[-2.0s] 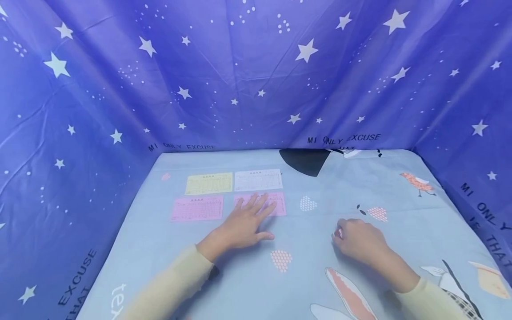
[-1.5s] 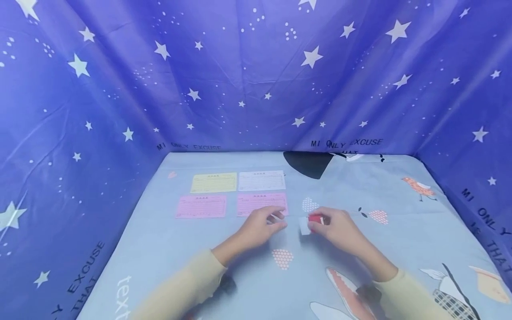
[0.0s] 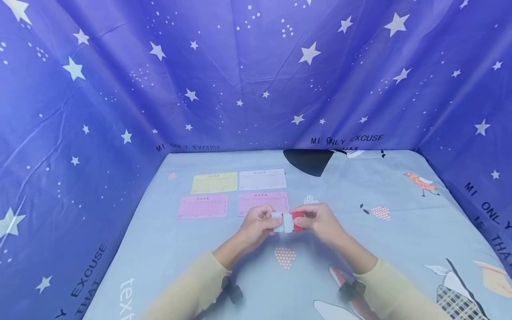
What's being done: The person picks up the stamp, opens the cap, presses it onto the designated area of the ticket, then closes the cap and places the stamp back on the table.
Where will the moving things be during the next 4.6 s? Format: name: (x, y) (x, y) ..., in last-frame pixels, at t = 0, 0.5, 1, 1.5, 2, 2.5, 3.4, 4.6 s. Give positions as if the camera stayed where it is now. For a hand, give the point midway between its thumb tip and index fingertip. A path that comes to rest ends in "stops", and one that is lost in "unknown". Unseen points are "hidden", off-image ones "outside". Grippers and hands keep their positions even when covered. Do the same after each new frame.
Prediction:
red and white stamp: (294, 222) (313, 218) (345, 213) (347, 214) (348, 216) (341, 217) (334, 221) (327, 223)
white stamp cap: (277, 222) (252, 224) (184, 234) (172, 234) stops
pink ticket: (263, 202) (263, 202) (263, 202) (263, 202) (263, 202) (263, 202) (267, 200) (282, 225)
left hand: (279, 223) (257, 220) (186, 233) (174, 232) (175, 232) (228, 202) (243, 197) (260, 220)
right hand: (296, 220) (316, 214) (348, 210) (348, 211) (350, 212) (342, 212) (338, 214) (331, 220)

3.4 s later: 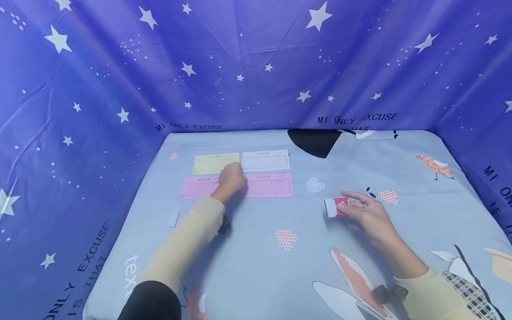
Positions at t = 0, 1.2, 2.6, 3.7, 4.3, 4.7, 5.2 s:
red and white stamp: (338, 207) (332, 210) (314, 245) (314, 244) (313, 243) (314, 243) (324, 233)
pink ticket: (268, 185) (284, 211) (288, 236) stops
left hand: (244, 181) (261, 205) (263, 234) stops
right hand: (344, 200) (336, 207) (316, 251) (314, 249) (316, 247) (316, 247) (328, 232)

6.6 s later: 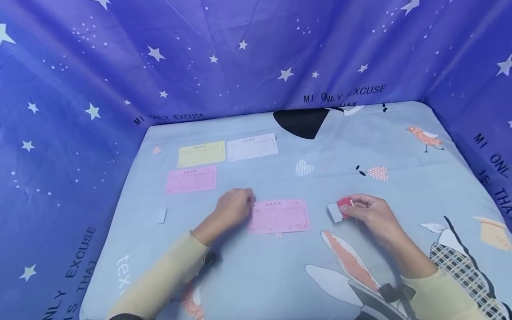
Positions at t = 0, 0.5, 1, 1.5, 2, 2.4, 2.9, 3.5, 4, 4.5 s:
red and white stamp: (341, 210) (339, 209) (338, 207) (336, 207) (327, 206) (325, 206) (324, 208) (322, 204) (315, 200) (306, 205)
pink ticket: (278, 216) (284, 189) (310, 156) stops
white ticket: (252, 147) (252, 147) (252, 147) (252, 147) (252, 147) (251, 149) (250, 150) (250, 148) (270, 193) (270, 198)
left hand: (255, 204) (266, 176) (291, 147) (289, 143) (236, 151) (234, 153) (233, 151) (234, 150) (254, 186) (258, 190)
right hand: (347, 206) (344, 207) (343, 204) (340, 204) (330, 205) (329, 203) (329, 205) (325, 203) (312, 201) (304, 207)

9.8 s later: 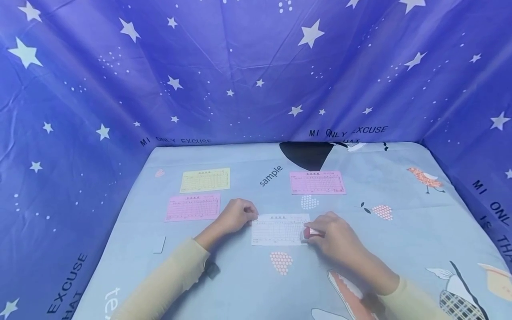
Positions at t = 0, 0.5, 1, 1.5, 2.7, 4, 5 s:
red and white stamp: (310, 233) (329, 230) (337, 231) (344, 235) (346, 236) (339, 236) (336, 237)
white ticket: (281, 229) (285, 230) (291, 228) (299, 225) (309, 224) (324, 211) (324, 210)
left hand: (260, 219) (262, 219) (268, 217) (275, 215) (285, 211) (300, 201) (298, 198)
right hand: (310, 235) (329, 230) (338, 232) (345, 235) (346, 236) (340, 236) (338, 237)

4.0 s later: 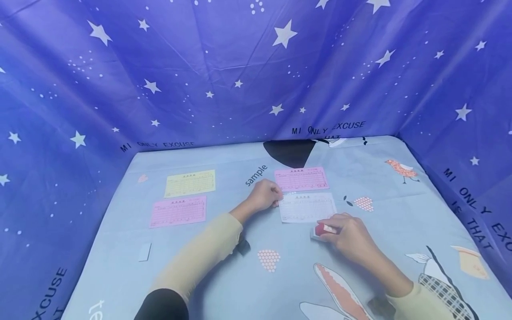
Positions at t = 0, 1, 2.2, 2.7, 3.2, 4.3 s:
red and white stamp: (322, 230) (320, 232) (314, 231) (310, 231) (309, 231) (313, 231)
left hand: (285, 199) (283, 196) (208, 189) (198, 190) (190, 189) (171, 180)
right hand: (324, 230) (322, 231) (315, 231) (312, 231) (311, 232) (315, 231)

